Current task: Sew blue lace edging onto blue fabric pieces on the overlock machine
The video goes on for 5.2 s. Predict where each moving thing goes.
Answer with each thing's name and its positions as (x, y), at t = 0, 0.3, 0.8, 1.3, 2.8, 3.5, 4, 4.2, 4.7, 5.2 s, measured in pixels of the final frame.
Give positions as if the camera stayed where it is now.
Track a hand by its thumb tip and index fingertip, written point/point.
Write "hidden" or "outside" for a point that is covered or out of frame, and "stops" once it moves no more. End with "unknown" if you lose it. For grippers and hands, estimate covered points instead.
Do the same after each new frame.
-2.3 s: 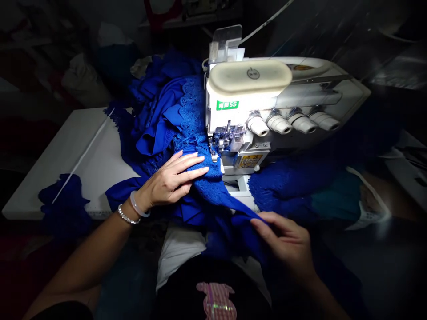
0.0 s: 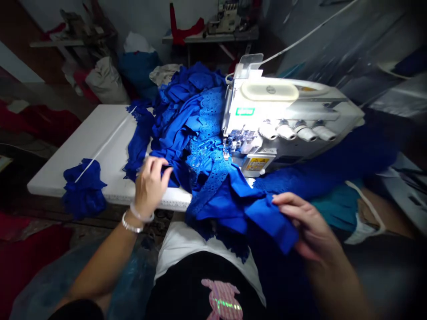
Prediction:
blue lace-trimmed fabric piece: (223, 197) (219, 196) (209, 189) (214, 196) (217, 177) (220, 167) (219, 168) (219, 164) (220, 161) (215, 168)
left hand: (172, 169)/(170, 165) (202, 198)/(197, 199) (185, 185)/(179, 190) (202, 203)/(208, 192) (228, 206)/(237, 204) (224, 189)/(236, 188) (223, 200)/(237, 197) (229, 200)/(239, 198) (228, 197)/(236, 193) (209, 145)/(216, 144)
right hand: (273, 201)/(272, 201) (256, 193)/(257, 188) (232, 197)/(238, 186) (221, 206)/(214, 211) (222, 206)/(214, 191) (229, 185)/(218, 177) (232, 189)/(219, 179) (231, 183)/(219, 174) (230, 180)/(217, 180) (224, 186)/(213, 186)

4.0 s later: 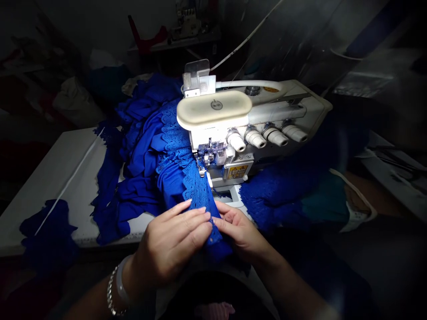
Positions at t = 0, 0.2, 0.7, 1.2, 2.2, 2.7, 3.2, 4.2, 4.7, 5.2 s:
blue lace-trimmed fabric piece: (190, 196) (188, 192) (190, 187) (186, 195) (187, 195) (193, 206) (199, 225) (200, 228) (192, 223) (195, 212)
left hand: (195, 244)/(214, 231) (202, 241)/(217, 231) (202, 236)/(213, 225) (173, 172)/(183, 167) (197, 223)/(203, 204) (200, 252)/(214, 239) (217, 299)/(228, 295) (230, 308)/(228, 300) (184, 203)/(193, 203) (192, 197)/(204, 190)
right hand: (208, 219)/(196, 204) (205, 215)/(192, 201) (203, 211)/(191, 209) (200, 215)/(190, 214) (203, 243)/(198, 241) (213, 269)/(206, 265) (230, 308)/(222, 286) outside outside outside

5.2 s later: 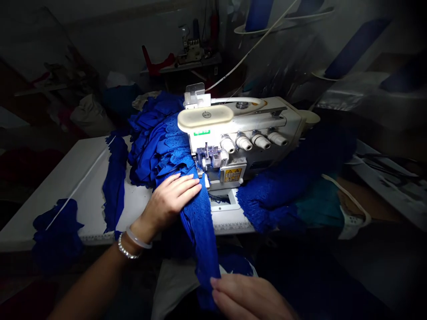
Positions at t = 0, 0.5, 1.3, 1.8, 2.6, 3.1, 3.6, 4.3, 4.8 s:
blue lace-trimmed fabric piece: (192, 204) (190, 191) (183, 171) (175, 159) (164, 209) (163, 207) (203, 219) (218, 213) (215, 215)
left hand: (190, 193)/(202, 188) (188, 199)/(200, 192) (187, 187)/(200, 187) (189, 187)/(191, 172) (145, 185)/(144, 198) (152, 251)/(151, 252) (165, 187)/(162, 189) (177, 207)/(177, 200) (169, 220)/(166, 217)
right hand: (239, 312)/(214, 299) (206, 297)/(192, 263) (208, 217)/(199, 211) (200, 196)/(199, 189) (199, 208)/(195, 203) (180, 242)/(188, 198) (250, 179)/(260, 184) (254, 167)/(267, 169) (273, 156)/(274, 167)

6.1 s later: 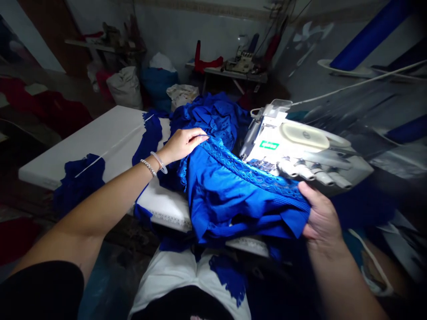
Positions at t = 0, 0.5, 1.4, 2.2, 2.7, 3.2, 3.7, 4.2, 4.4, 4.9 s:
blue lace-trimmed fabric piece: (240, 196) (229, 215) (228, 206) (222, 211) (205, 211) (211, 214) (217, 224) (216, 223) (216, 224) (222, 228)
left hand: (208, 139)/(207, 141) (201, 162)/(197, 163) (206, 151)/(199, 158) (210, 149)/(203, 158) (203, 158)/(198, 165) (181, 153)/(171, 165) (172, 215)/(169, 222) (172, 215)/(176, 220) (170, 215)/(171, 223) (204, 243)/(210, 237)
right hand: (293, 184)/(289, 181) (295, 212)/(292, 204) (274, 231)/(275, 238) (245, 280)/(254, 288) (215, 220)/(210, 222) (239, 235)/(236, 239) (255, 242)/(244, 237) (250, 236)/(242, 225) (248, 235)/(240, 224) (234, 286)/(229, 260)

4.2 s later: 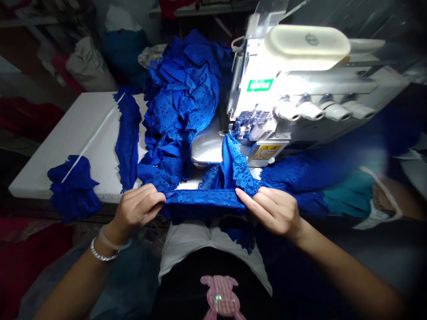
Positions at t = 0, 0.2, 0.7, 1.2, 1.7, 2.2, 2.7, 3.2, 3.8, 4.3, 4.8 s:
blue lace-trimmed fabric piece: (210, 196) (210, 196) (208, 206) (192, 132) (209, 151) (231, 153) (232, 154) (232, 157) (218, 153) (228, 163) (210, 154)
long narrow blue lace piece: (127, 140) (127, 140) (127, 140) (127, 140) (127, 140) (120, 142) (156, 175) (149, 156) stops
left hand: (163, 199)/(166, 203) (162, 199)/(163, 207) (193, 222)/(199, 214) (178, 103)/(172, 61) (201, 192)/(202, 178) (144, 185)/(145, 173) (199, 214)/(201, 214) (244, 215)/(244, 196) (225, 186)/(231, 191) (234, 150)/(230, 156) (226, 175)/(236, 162)
right hand: (249, 200)/(238, 192) (246, 199)/(237, 191) (223, 263)/(200, 250) (214, 202)/(213, 196) (235, 205)/(222, 190) (302, 176)/(282, 163) unknown

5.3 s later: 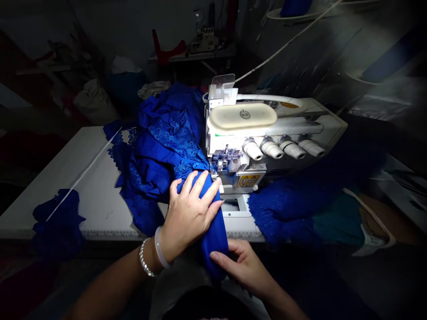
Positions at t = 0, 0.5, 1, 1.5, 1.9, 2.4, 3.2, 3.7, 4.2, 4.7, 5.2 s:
blue lace-trimmed fabric piece: (190, 182) (199, 184) (202, 191) (202, 191) (202, 191) (202, 191) (186, 179) (188, 182) (188, 177) (192, 183) (194, 187)
blue scalloped lace strip: hidden (293, 201) (292, 203) (297, 243) (219, 226) (212, 212) (215, 215) (221, 225) (218, 216) (214, 209) (224, 217)
left hand: (219, 201)/(221, 181) (209, 216)/(220, 200) (252, 240)/(265, 232) (296, 224)/(300, 215) (229, 189)/(233, 179) (209, 180)/(211, 167) (205, 189)/(214, 183) (215, 207)/(221, 191) (216, 197)/(222, 183) (190, 202)/(205, 192) (217, 223)/(230, 208)
right hand: (212, 254)/(208, 261) (285, 224)/(281, 217) (302, 210)/(300, 207) (292, 253)/(279, 250) (219, 313)/(220, 308) (213, 223)/(211, 226) (215, 236)/(212, 245) (216, 249)/(216, 260) (212, 244)/(210, 248) (218, 247)/(211, 250) (217, 215)/(213, 208)

